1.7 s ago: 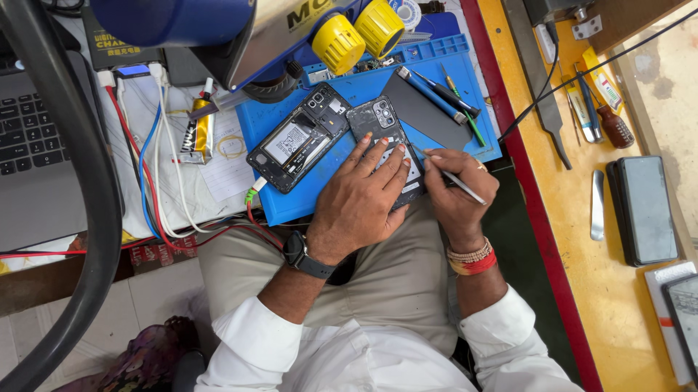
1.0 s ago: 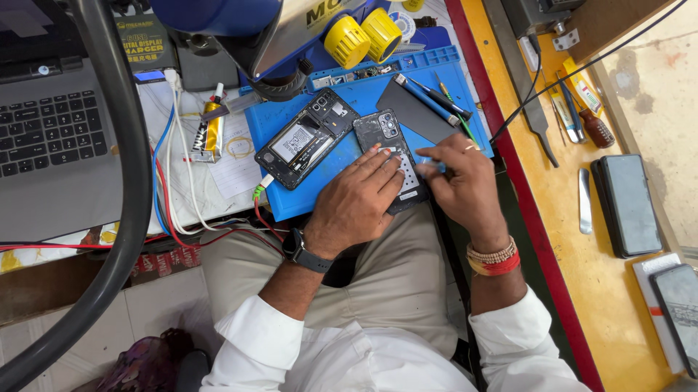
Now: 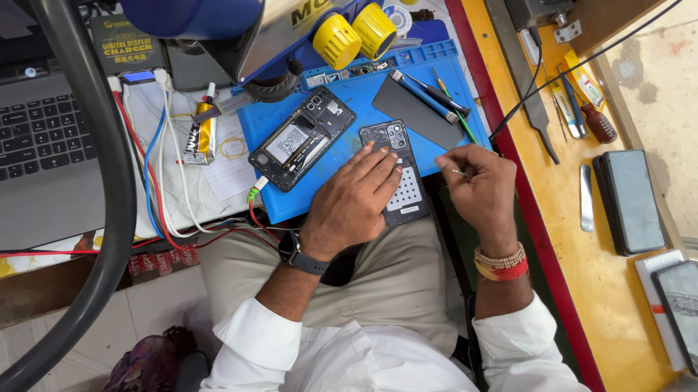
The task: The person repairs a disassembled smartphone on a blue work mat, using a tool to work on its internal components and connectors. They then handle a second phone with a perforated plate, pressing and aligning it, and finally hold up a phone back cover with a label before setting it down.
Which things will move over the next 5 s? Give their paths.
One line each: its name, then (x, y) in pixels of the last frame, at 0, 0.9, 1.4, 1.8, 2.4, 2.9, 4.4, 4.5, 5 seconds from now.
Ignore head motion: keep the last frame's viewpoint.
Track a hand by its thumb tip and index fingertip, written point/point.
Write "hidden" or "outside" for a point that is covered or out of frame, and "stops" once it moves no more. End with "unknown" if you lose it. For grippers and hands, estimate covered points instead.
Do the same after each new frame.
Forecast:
right hand: (440, 158)/(446, 147) (432, 174)/(436, 169) (431, 173)/(437, 168) (429, 170)/(436, 169) (430, 171)/(438, 169) (431, 174)/(438, 171) (432, 170)/(441, 168) stops

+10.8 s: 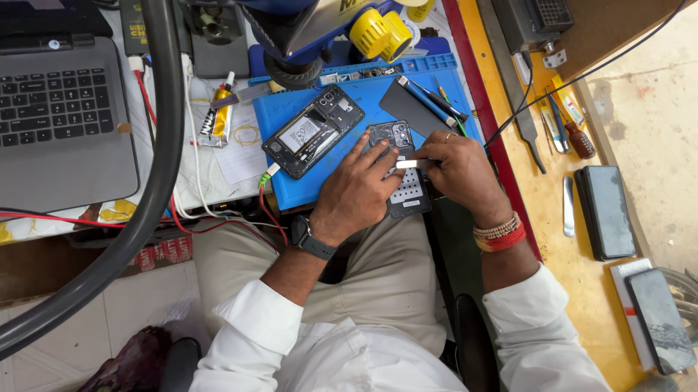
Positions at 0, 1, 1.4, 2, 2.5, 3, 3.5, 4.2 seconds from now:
metal tweezers: (418, 163) (428, 157) (419, 161) (405, 166) (460, 150) (449, 175) stops
left hand: (396, 180)/(398, 175) (392, 185)/(410, 173) (388, 187)/(409, 174) (380, 192)/(402, 173) (381, 179)/(399, 152) (381, 177)/(396, 158) (384, 177)/(398, 158) (381, 183)/(397, 160)
right hand: (424, 162)/(414, 158) (431, 163)/(429, 156) (450, 151)/(454, 164) (411, 165)/(420, 162) (445, 161)/(451, 159) (422, 167)/(428, 157) (419, 163)/(423, 161) (421, 165)/(424, 162)

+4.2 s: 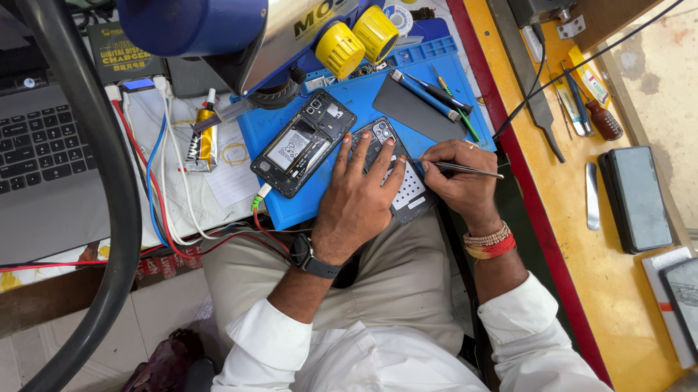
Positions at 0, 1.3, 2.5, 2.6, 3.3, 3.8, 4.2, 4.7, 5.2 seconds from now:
metal tweezers: (459, 168) (457, 165) (457, 162) (455, 164) (454, 162) (452, 162) (483, 158) (410, 168) (446, 131)
phone back cover with dotted white label: (395, 170) (395, 169) (396, 169) (394, 169) (395, 168) (395, 169) (396, 177) (397, 181) (397, 187)
right hand: (426, 160)/(429, 158) (423, 159)/(427, 155) (424, 155)/(427, 152) (425, 156)/(428, 153) (423, 154)/(427, 152) (423, 153)/(427, 150) (453, 144)/(441, 149) (413, 159)/(423, 160) (439, 144)/(437, 134)

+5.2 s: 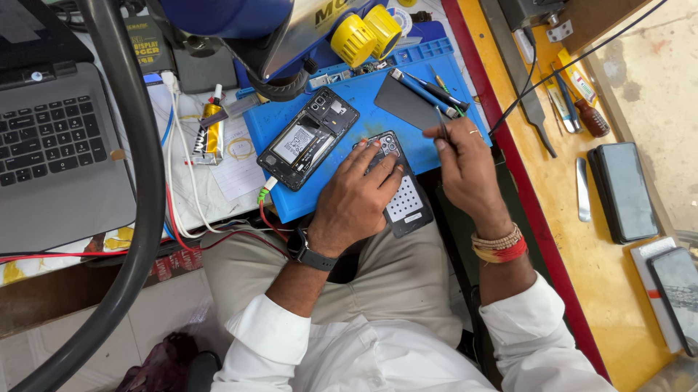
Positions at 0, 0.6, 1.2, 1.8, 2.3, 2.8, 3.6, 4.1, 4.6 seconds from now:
metal tweezers: (444, 128) (451, 190) (448, 179) (454, 177) (456, 173) (448, 169) (451, 165) (446, 160) (455, 164)
left hand: (384, 189)/(397, 167) (387, 182)/(398, 164) (387, 184)/(400, 164) (389, 185)/(399, 167) (388, 184)/(400, 166) (391, 183)/(399, 167) stops
right hand: (437, 141)/(434, 132) (424, 178)/(427, 173) (421, 165)/(425, 163) (423, 168)/(427, 165) (423, 165)/(427, 162) (418, 160)/(423, 156) (421, 157)/(423, 153) (416, 151)/(419, 147) (423, 157)/(426, 154)

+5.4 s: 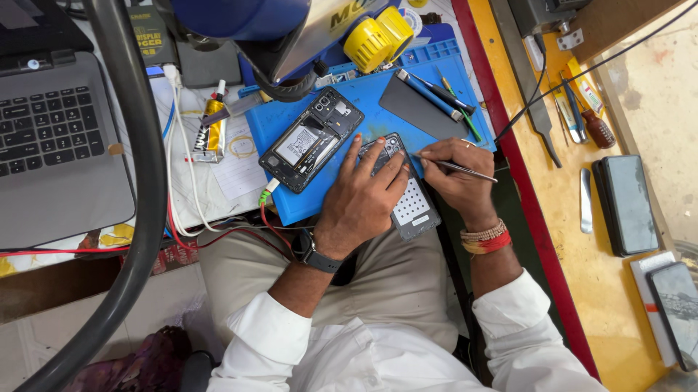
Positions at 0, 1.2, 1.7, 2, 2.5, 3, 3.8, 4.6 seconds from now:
metal tweezers: (455, 167) (458, 162) (454, 158) (470, 153) (458, 146) (457, 143) stops
right hand: (426, 160)/(429, 158) (428, 156)/(428, 153) (425, 153)/(425, 148) (437, 145)/(436, 145) (424, 146)/(425, 146) (425, 145)/(425, 148) (423, 141)/(423, 142) (421, 141)/(422, 141)

